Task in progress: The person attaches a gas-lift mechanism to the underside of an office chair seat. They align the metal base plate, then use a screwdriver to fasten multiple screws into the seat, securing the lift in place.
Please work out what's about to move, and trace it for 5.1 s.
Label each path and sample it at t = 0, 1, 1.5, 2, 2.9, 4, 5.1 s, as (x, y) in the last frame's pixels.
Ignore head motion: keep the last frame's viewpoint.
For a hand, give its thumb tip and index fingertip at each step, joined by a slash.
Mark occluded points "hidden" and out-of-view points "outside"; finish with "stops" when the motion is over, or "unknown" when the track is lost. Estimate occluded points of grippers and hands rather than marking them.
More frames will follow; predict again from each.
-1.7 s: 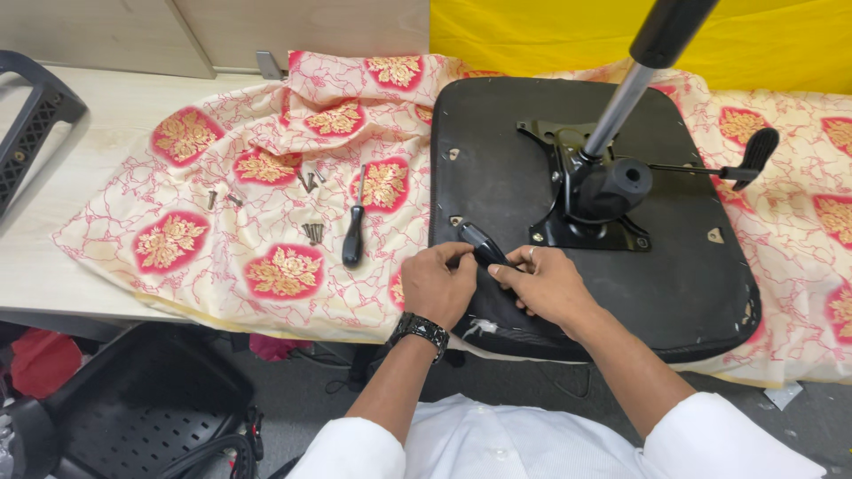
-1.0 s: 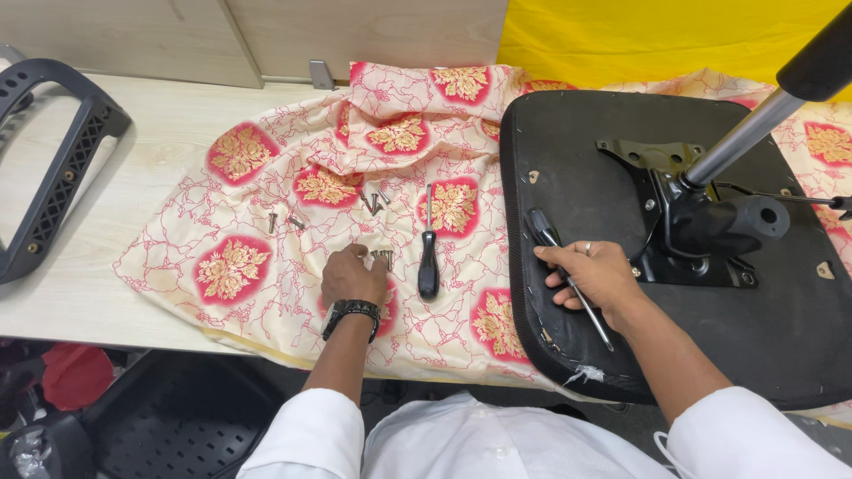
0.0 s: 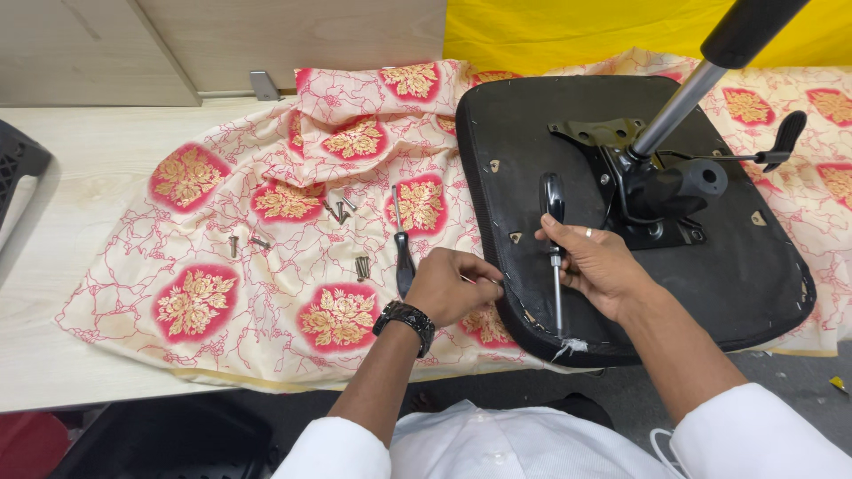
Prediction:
large black-handled screwdriver: (554, 242) (634, 190) (694, 151) outside (700, 114) (642, 76) (614, 65)
metal screw: (498, 282) (557, 278) (614, 239) (587, 179) (572, 115) stops
left hand: (489, 286)/(490, 278) (566, 291)/(556, 280) (617, 250)/(608, 231) (589, 180)/(579, 167) (566, 121)/(563, 109) (573, 123)/(563, 115) (574, 128)/(559, 121)
right hand: (549, 220)/(542, 239) (624, 175)/(623, 194) (688, 156)/(677, 147) outside (699, 105)/(698, 109) (647, 66)/(649, 65) (608, 64)/(601, 61)

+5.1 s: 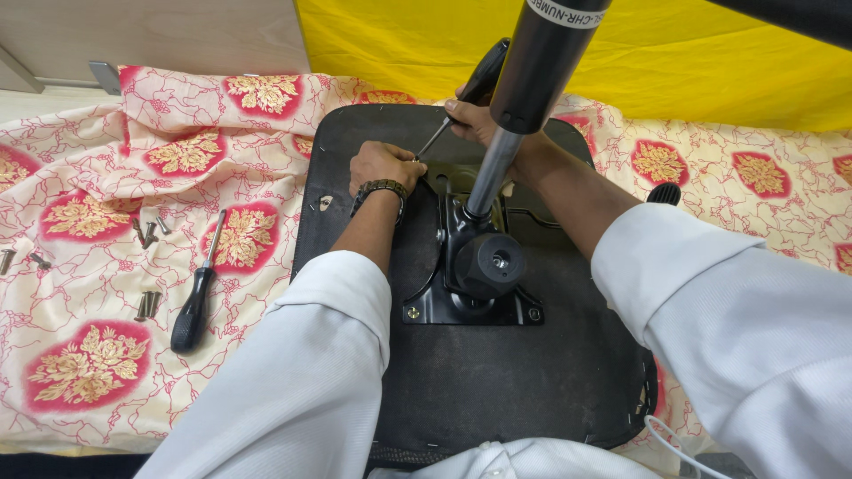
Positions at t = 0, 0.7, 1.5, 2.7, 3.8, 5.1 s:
large black-handled screwdriver: (461, 104) (450, 94) (554, 99) (623, 286) (593, 370) (569, 383)
metal screw: (415, 158) (414, 158) hidden hidden (325, 347) (295, 407)
left hand: (424, 169)/(411, 158) (421, 169)/(410, 156) (410, 152)/(404, 152) (389, 290)/(383, 271) (334, 353)/(332, 334) (288, 412)/(291, 402)
right hand: (448, 102)/(451, 96) (432, 100)/(445, 93) (530, 101)/(531, 103) (622, 247)/(617, 265) (563, 345)/(568, 346) (542, 376)/(562, 357)

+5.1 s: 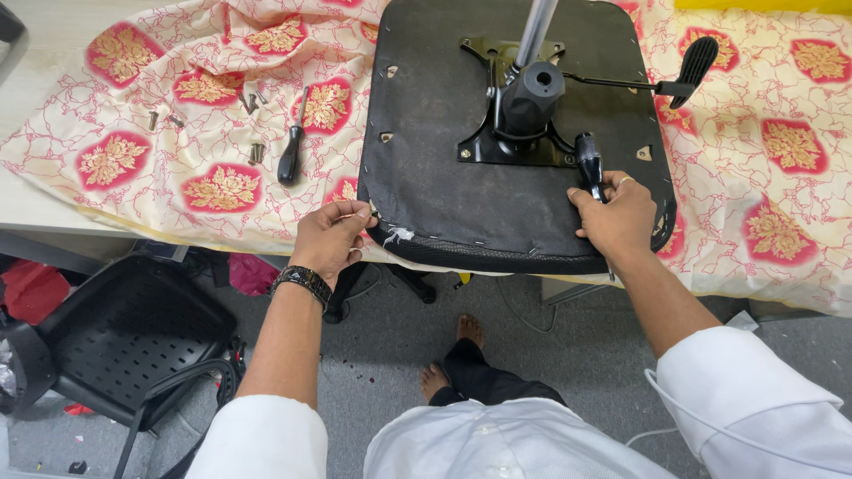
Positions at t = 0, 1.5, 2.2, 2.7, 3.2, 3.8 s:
large black-handled screwdriver: (596, 200) (597, 200) (591, 203) (467, 185) (409, 152) (369, 143)
right hand: (572, 191)/(591, 183) (572, 190)/(592, 181) (568, 193)/(589, 185) (441, 187)/(452, 168) (398, 135)/(401, 142) (356, 155)/(373, 126)

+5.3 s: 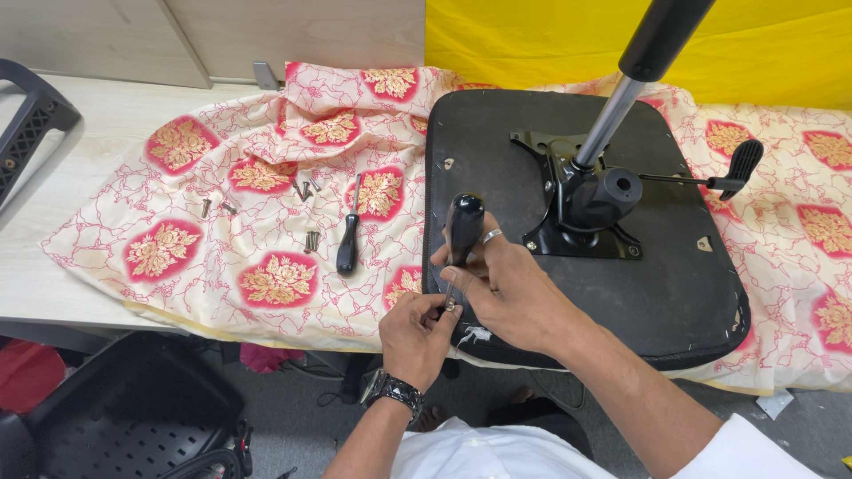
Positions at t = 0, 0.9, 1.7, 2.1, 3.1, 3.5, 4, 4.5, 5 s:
right hand: (452, 271)/(456, 243) (451, 272)/(457, 235) (451, 272)/(460, 240) (437, 274)/(454, 252) (437, 274)/(454, 258) (441, 270)/(454, 246) (442, 271)/(459, 241) (455, 268)/(467, 220) (450, 279)/(449, 233)

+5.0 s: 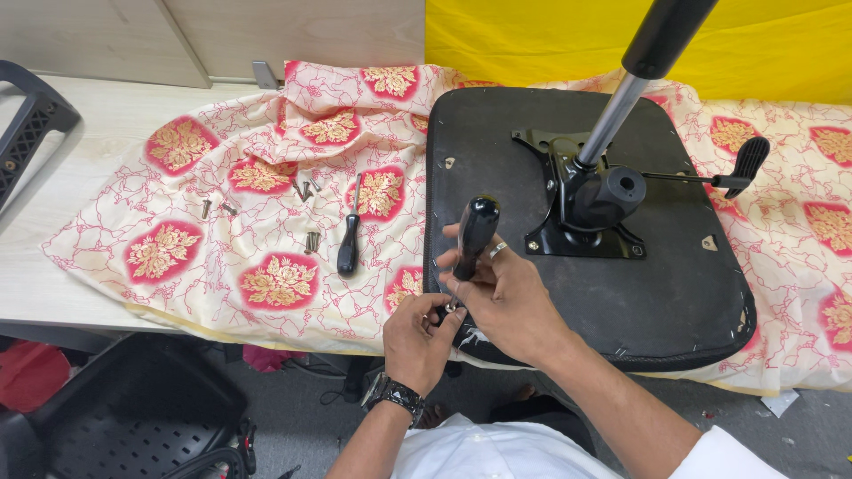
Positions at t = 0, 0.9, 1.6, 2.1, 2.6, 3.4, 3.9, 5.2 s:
left hand: (460, 315)/(447, 302) (456, 301)/(444, 299) stops
right hand: (451, 282)/(450, 236) (446, 289)/(446, 273) (450, 293)/(449, 283) (458, 284)/(461, 281) (455, 288)/(450, 276) (449, 297)/(448, 287) stops

